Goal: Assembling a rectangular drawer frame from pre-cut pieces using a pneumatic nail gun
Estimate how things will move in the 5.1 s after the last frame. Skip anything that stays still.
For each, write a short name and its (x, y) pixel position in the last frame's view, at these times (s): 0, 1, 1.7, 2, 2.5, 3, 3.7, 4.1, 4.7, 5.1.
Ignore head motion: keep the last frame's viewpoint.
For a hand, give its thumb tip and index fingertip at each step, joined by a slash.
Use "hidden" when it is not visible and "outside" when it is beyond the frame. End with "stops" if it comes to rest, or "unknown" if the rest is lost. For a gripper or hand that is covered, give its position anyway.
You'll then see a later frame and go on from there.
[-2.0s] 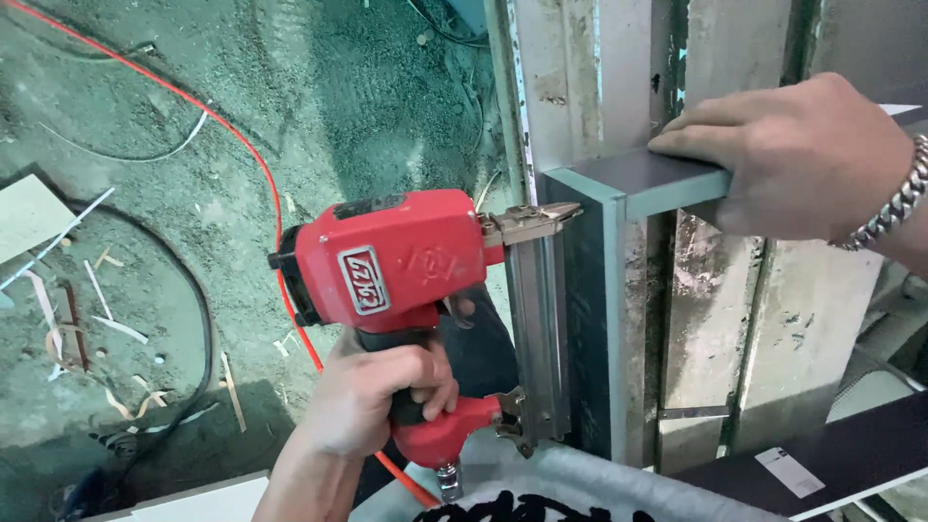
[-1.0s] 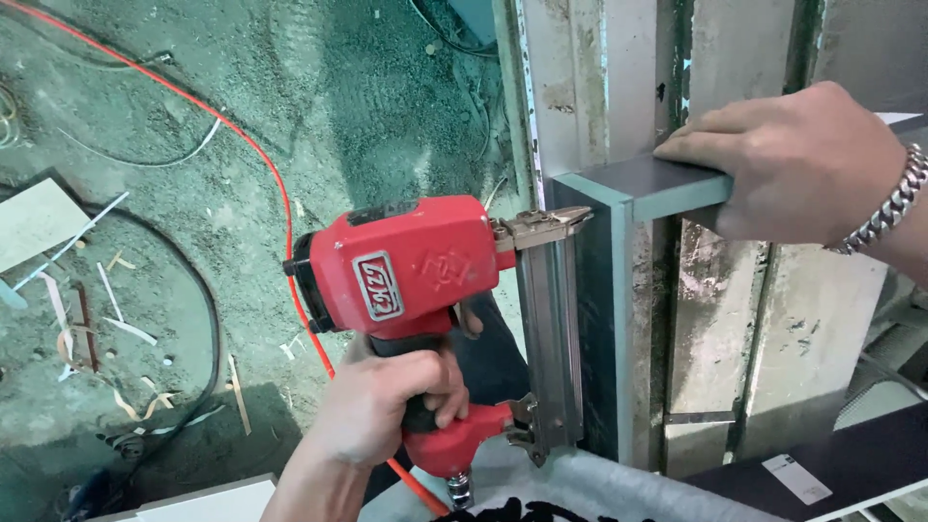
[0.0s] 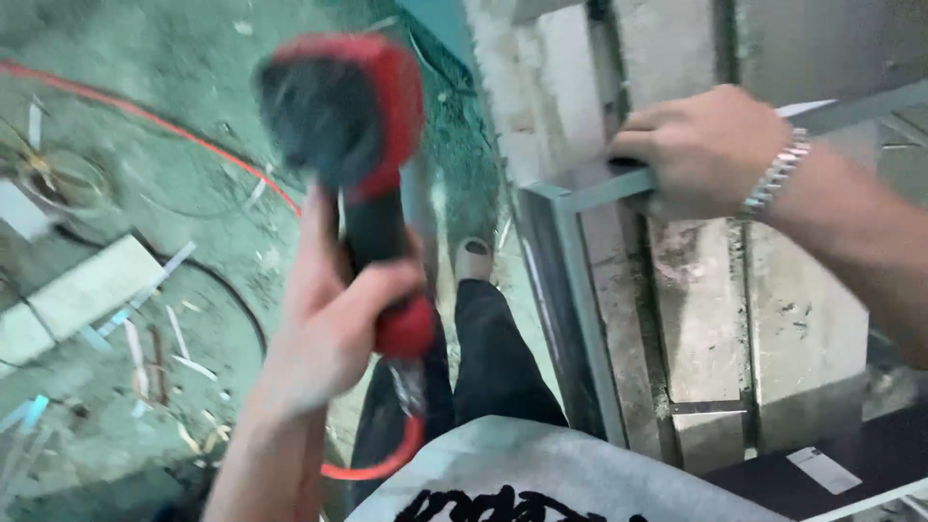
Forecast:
red pneumatic nail gun: (362, 188) outside stops
dark rectangular drawer frame with green edges: (754, 326) (770, 348) (776, 403) (685, 365) (672, 363) stops
silver utility knife blade: hidden (537, 8) (614, 80) (578, 250) (537, 224) (536, 220) (527, 221) (571, 176) (673, 481) outside
left hand: (407, 265)/(374, 159) (498, 48)/(505, 42) (589, 136)/(589, 139) (557, 256)/(543, 245) (535, 168)/(519, 169) (537, 172)/(521, 166) (517, 175)/(504, 171) (548, 127)/(527, 134) (650, 434)/(626, 421) outside
right hand: (630, 191)/(616, 161) (647, 503)/(679, 505) (646, 454)/(679, 444) (573, 273)/(603, 252) (507, 250)/(562, 243) (513, 243)/(547, 244) (520, 238)/(541, 237) (504, 256)/(643, 266) outside outside

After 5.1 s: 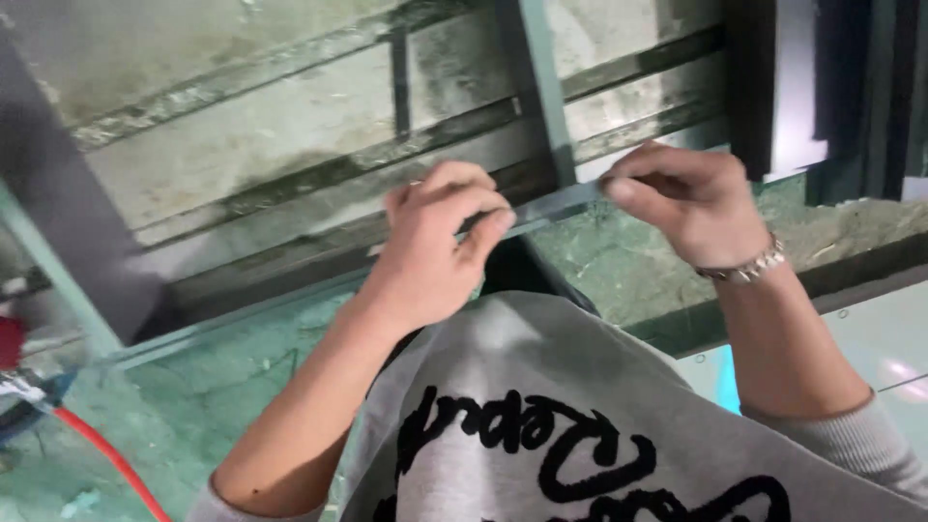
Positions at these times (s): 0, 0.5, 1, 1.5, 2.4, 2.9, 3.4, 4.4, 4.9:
dark rectangular drawer frame with green edges: (276, 130) (276, 130) (276, 130) (276, 130) (276, 130) (276, 130) (276, 130) (276, 130) (248, 14)
silver utility knife blade: (554, 204) (565, 188) (563, 191) (566, 199) (585, 159) (633, 112) (658, 104) (383, 125) outside
left hand: (500, 217)/(503, 225) (552, 219)/(566, 187) (535, 222)/(563, 203) (532, 220)/(562, 206) (500, 190)/(462, 121) (545, 199)/(574, 223) (540, 169)/(537, 143) (94, 365)/(95, 364) outside
right hand: (612, 192)/(608, 181) (587, 179)/(591, 188) (590, 178)/(595, 192) (594, 189)/(595, 209) (648, 161)/(642, 183) (680, 140)/(672, 153) (705, 136)/(701, 147) (436, 141)/(438, 168) outside

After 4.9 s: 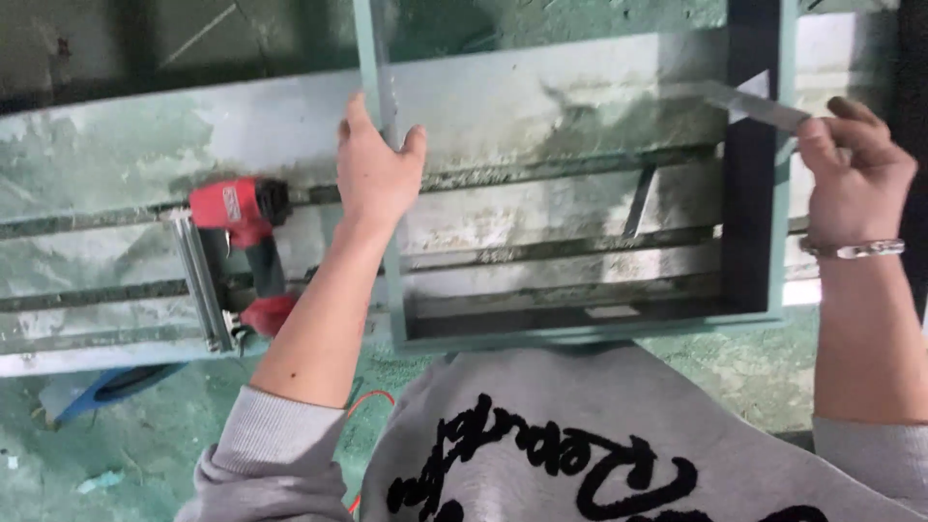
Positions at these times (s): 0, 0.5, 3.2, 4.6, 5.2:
dark rectangular drawer frame with green edges: (580, 145) (515, 122) (567, 226) (547, 315) (547, 315)
silver utility knife blade: (757, 107) (736, 280) hidden (419, 388) (415, 388)
left hand: (414, 125)/(356, 96) outside (577, 376)/(566, 375) (398, 384)/(403, 382) (392, 386)/(394, 384)
right hand: (806, 126)/(809, 128) (780, 296)/(758, 334) (712, 88)/(741, 98) (423, 404)/(425, 379) (423, 405)/(430, 382)

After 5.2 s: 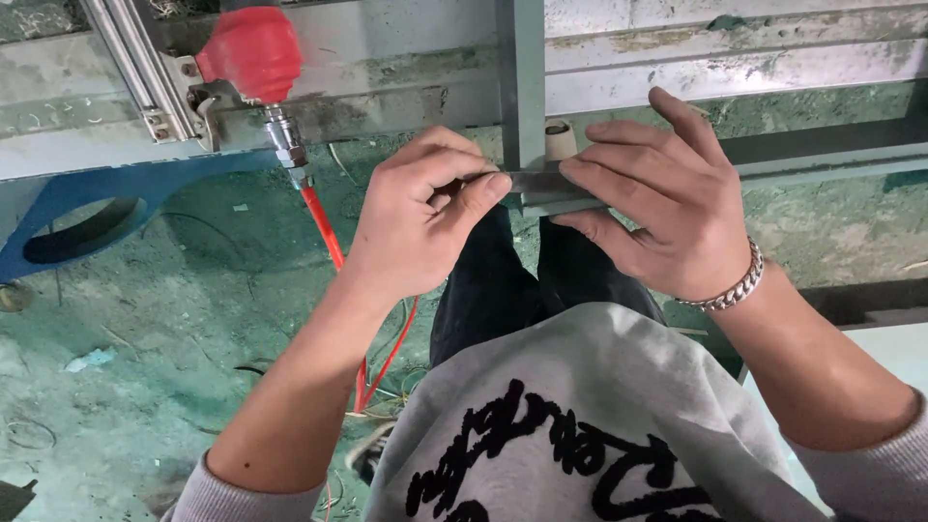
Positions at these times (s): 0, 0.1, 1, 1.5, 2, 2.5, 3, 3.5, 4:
silver utility knife blade: (539, 184) (540, 183) (543, 194) (415, 80) outside outside outside outside outside
left hand: (501, 180)/(498, 181) (502, 181)/(501, 186) (502, 195)/(501, 216) (364, 126)/(380, 144) outside/(642, 36) outside outside outside outside
right hand: (552, 213)/(568, 172) (554, 211)/(568, 172) (555, 208)/(563, 175) (539, 209)/(524, 195) (537, 208)/(572, 205) outside outside outside outside

